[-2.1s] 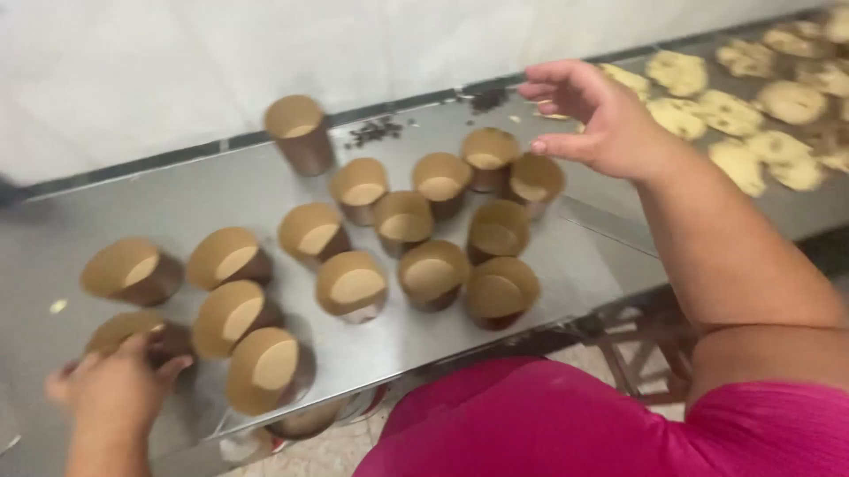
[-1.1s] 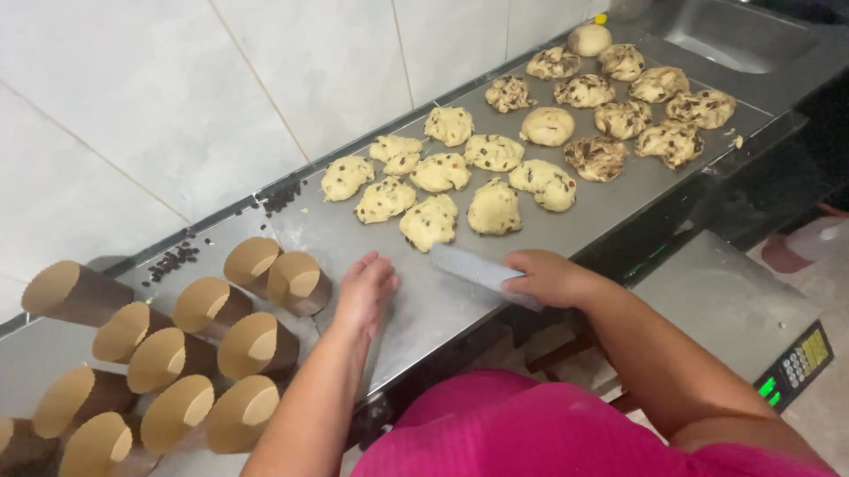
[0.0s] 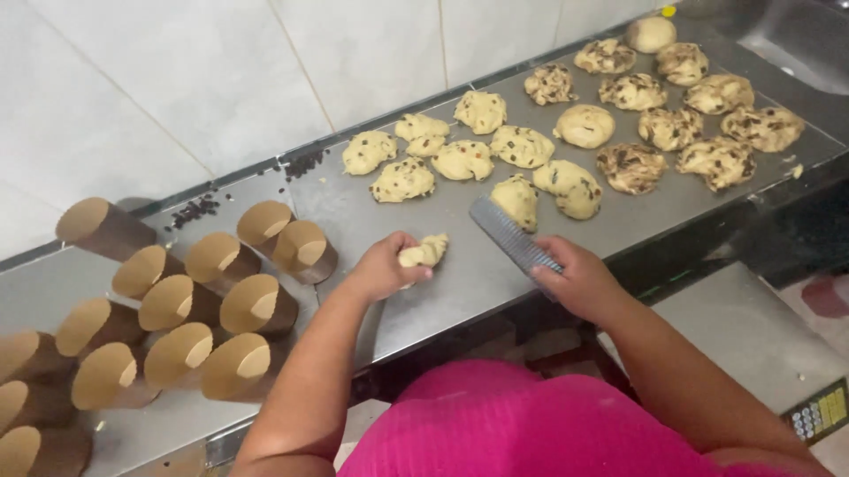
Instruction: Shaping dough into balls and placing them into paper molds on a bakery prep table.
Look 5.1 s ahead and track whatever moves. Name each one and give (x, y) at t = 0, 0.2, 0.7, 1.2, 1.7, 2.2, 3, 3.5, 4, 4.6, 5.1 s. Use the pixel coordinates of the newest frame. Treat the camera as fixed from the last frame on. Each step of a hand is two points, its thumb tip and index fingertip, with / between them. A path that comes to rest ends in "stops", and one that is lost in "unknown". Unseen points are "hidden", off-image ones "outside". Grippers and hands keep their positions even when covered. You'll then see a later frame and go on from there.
metal comb-edged dough scraper: (515, 242) (459, 229) (395, 231) (423, 259) (462, 232) (459, 241) stops
pale fruit-studded dough piece: (423, 253) (402, 246) (363, 250) (375, 249) (406, 243) (398, 260) (363, 296) (421, 259) (361, 304) (414, 270) (357, 317)
left hand: (431, 275)/(416, 253) (398, 232)/(364, 208) (388, 291)/(345, 265) (410, 256)/(375, 218) (427, 261)/(394, 237) (392, 246)/(360, 222) (417, 312)/(361, 271) (457, 291)/(435, 228) (409, 343)/(364, 276) (445, 293)/(419, 232) (405, 340)/(356, 279)
right hand: (532, 267)/(537, 241) (478, 253)/(477, 226) (426, 256)/(414, 236) (438, 273)/(427, 245) (481, 261)/(475, 228) (423, 272)/(447, 244) (394, 318)/(392, 277) (426, 259)/(458, 238) (382, 313)/(390, 280) (428, 280)/(454, 248) (393, 333)/(380, 297)

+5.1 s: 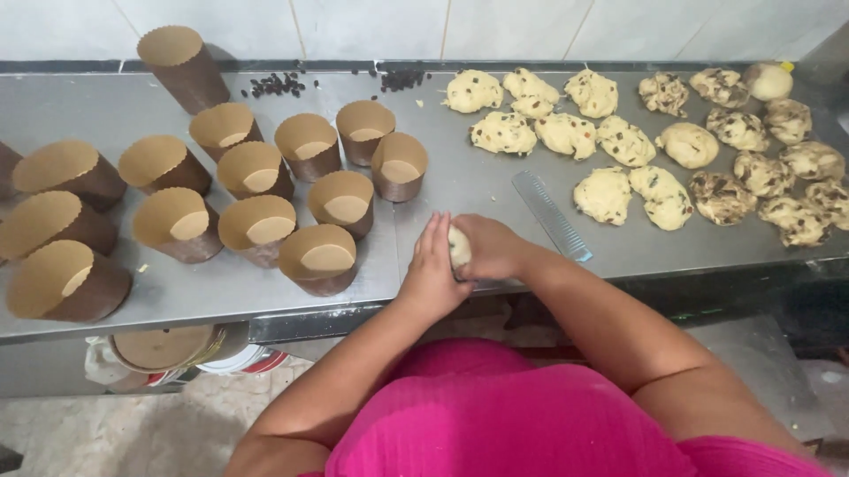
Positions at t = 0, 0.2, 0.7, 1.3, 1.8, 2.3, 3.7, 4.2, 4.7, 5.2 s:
pale fruit-studded dough piece: (459, 248) (491, 232) (491, 237) (491, 251) (501, 235) (409, 207) (323, 264) (311, 267) (301, 263) (301, 263)
brown paper baking mold: (318, 260) (318, 260) (318, 260) (318, 260) (318, 260) (324, 261) (314, 277) (307, 275) (297, 262) (294, 271)
left hand: (472, 286)/(445, 213) (494, 262)/(478, 206) (501, 285)/(478, 209) (494, 284)/(467, 220) (520, 269)/(491, 212) (365, 292)/(344, 256) (296, 300)/(304, 301) (297, 301)/(295, 299) (289, 296)/(284, 276) (574, 232)/(581, 207)
right hand: (456, 277)/(450, 239) (482, 269)/(492, 190) (477, 230)/(488, 206) (503, 239)/(530, 210) (520, 238)/(519, 217) (402, 243)/(402, 183) (320, 261)/(313, 244) (318, 279)/(321, 279) (520, 196)/(516, 182) (566, 261)/(576, 239)

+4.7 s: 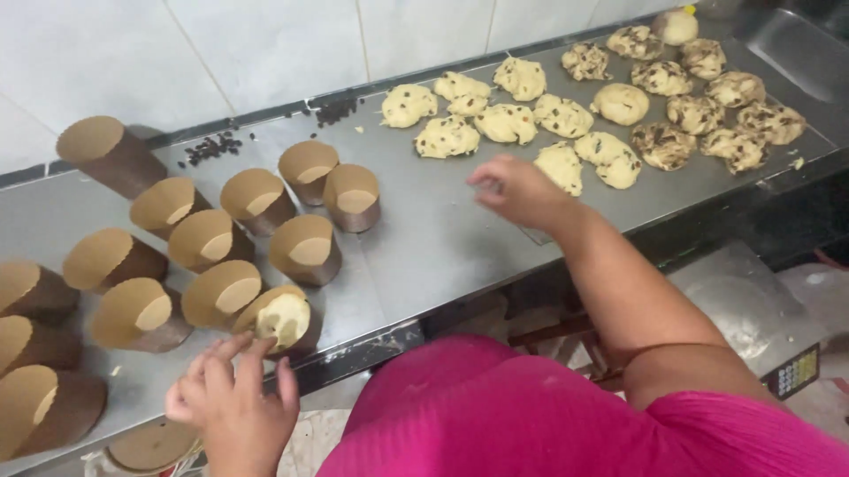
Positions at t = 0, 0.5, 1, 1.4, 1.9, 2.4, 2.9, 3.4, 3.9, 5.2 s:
metal comb-edged dough scraper: (533, 231) (529, 208) (541, 220) (530, 210) (544, 179) (554, 181) stops
pale fruit-studded dough piece: (560, 168) (560, 168) (547, 179) (487, 128) (478, 227) (453, 217) (491, 233) (446, 182) (449, 206) (458, 214)
left hand: (277, 361)/(267, 344) (538, 218)/(538, 193) (558, 166)/(544, 174) (516, 150)/(467, 128) (500, 197)/(479, 211) (464, 240)/(432, 216) (521, 263)/(469, 205) (464, 216)/(441, 173) (446, 203)/(425, 153) (475, 258)/(438, 199)
right hand: (477, 199)/(470, 187) (541, 245)/(544, 223) (567, 250)/(571, 222) (576, 213)/(585, 200) (541, 210)/(549, 176) (438, 209)/(446, 186) (484, 250)/(475, 223) (521, 218)/(516, 191) (448, 223)/(441, 186) (445, 214)/(453, 190)

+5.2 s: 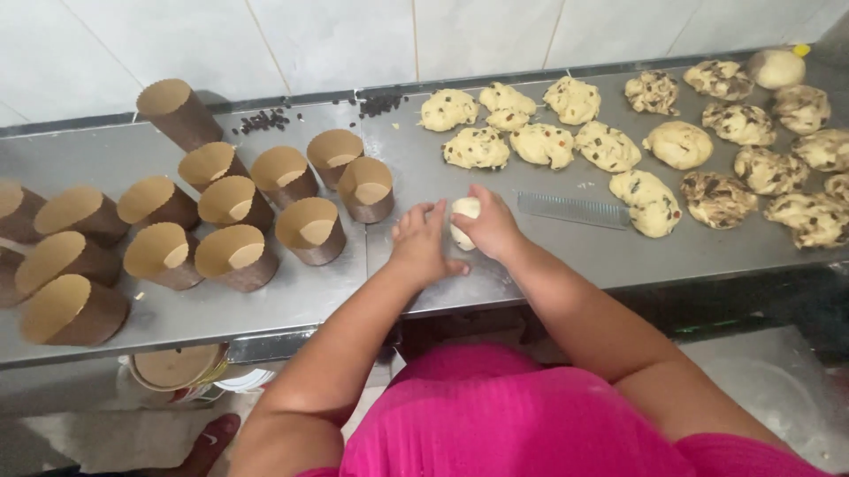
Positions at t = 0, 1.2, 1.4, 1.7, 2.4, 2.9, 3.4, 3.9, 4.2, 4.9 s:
pale fruit-studded dough piece: (464, 221) (470, 241) (460, 262) (491, 243) (440, 257) (484, 235) (433, 264) (490, 244) (442, 236) (505, 248)
left hand: (463, 268)/(442, 202) (474, 307)/(462, 218) (476, 299)/(460, 226) (499, 269)/(470, 214) (447, 291)/(429, 222) (490, 268)/(471, 214) (445, 303)/(414, 219) (496, 280)/(498, 212) (421, 248)/(410, 217) (518, 276)/(516, 226)
right hand: (450, 218)/(467, 196) (453, 265)/(465, 224) (450, 288)/(447, 258) (513, 238)/(535, 220) (435, 284)/(431, 242) (479, 242)/(504, 226) (425, 292)/(420, 250) (487, 228)/(505, 217) (420, 238)/(436, 210) (518, 232)/(514, 220)

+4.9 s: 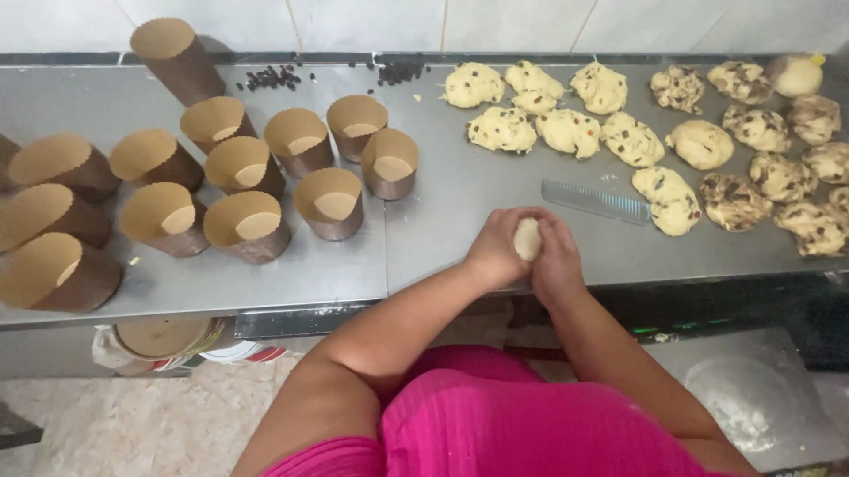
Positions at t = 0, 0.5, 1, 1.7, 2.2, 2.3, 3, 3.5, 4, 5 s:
pale fruit-studded dough piece: (527, 238) (421, 209) (322, 198) (319, 228) hidden hidden hidden hidden hidden hidden
pale fruit-studded dough piece: (501, 130) (501, 130) (501, 130) (501, 130) (501, 130) (501, 130) (501, 130) (501, 130) (496, 125) (517, 200)
brown paper baking mold: (329, 203) (329, 203) (323, 223) (318, 239) (316, 236) (324, 234) outside hidden hidden hidden
left hand: (539, 267)/(540, 217) (409, 242)/(366, 169) (314, 236)/(316, 239) (327, 257)/(327, 262) (331, 266)/(321, 259) (329, 262)/(323, 250) outside unknown
right hand: (542, 223)/(537, 211) (430, 194)/(405, 207) (329, 224)/(308, 183) (331, 229)/(332, 224) (324, 240)/(333, 235) (324, 240)/(329, 236) (528, 226)/(520, 220) (528, 255)/(526, 249) (491, 122)/(525, 133) (526, 198)/(538, 167)

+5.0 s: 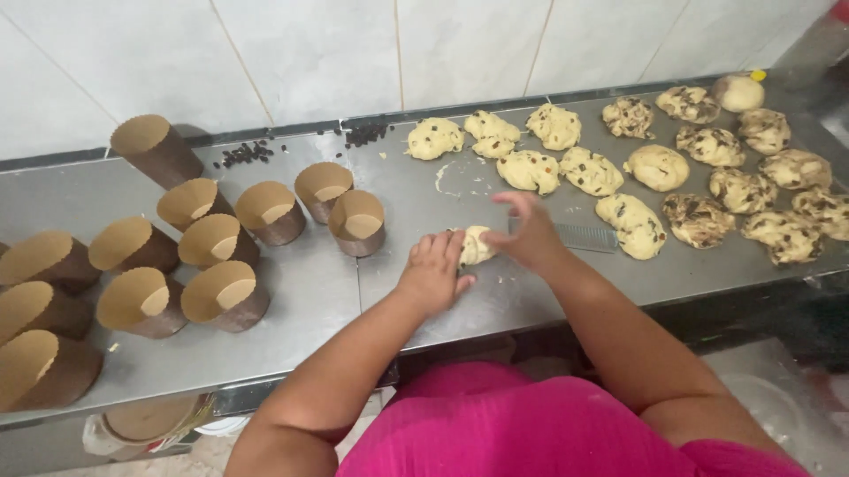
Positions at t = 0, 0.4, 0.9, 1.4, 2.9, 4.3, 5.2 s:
pale fruit-studded dough piece: (474, 245) (455, 234) (460, 260) (487, 254) (435, 276) (431, 283) (428, 267)
left hand: (473, 278)/(462, 234) (462, 251)/(439, 227) (485, 306)/(446, 244) (501, 293)/(491, 231) (455, 332)/(427, 267) (458, 330)/(418, 261) (439, 314)/(411, 252)
right hand: (486, 240)/(495, 209) (452, 216)/(466, 204) (454, 233)/(455, 257) (483, 235)/(496, 223) (432, 302)/(432, 260) (425, 306)/(427, 281) (427, 294)/(433, 257)

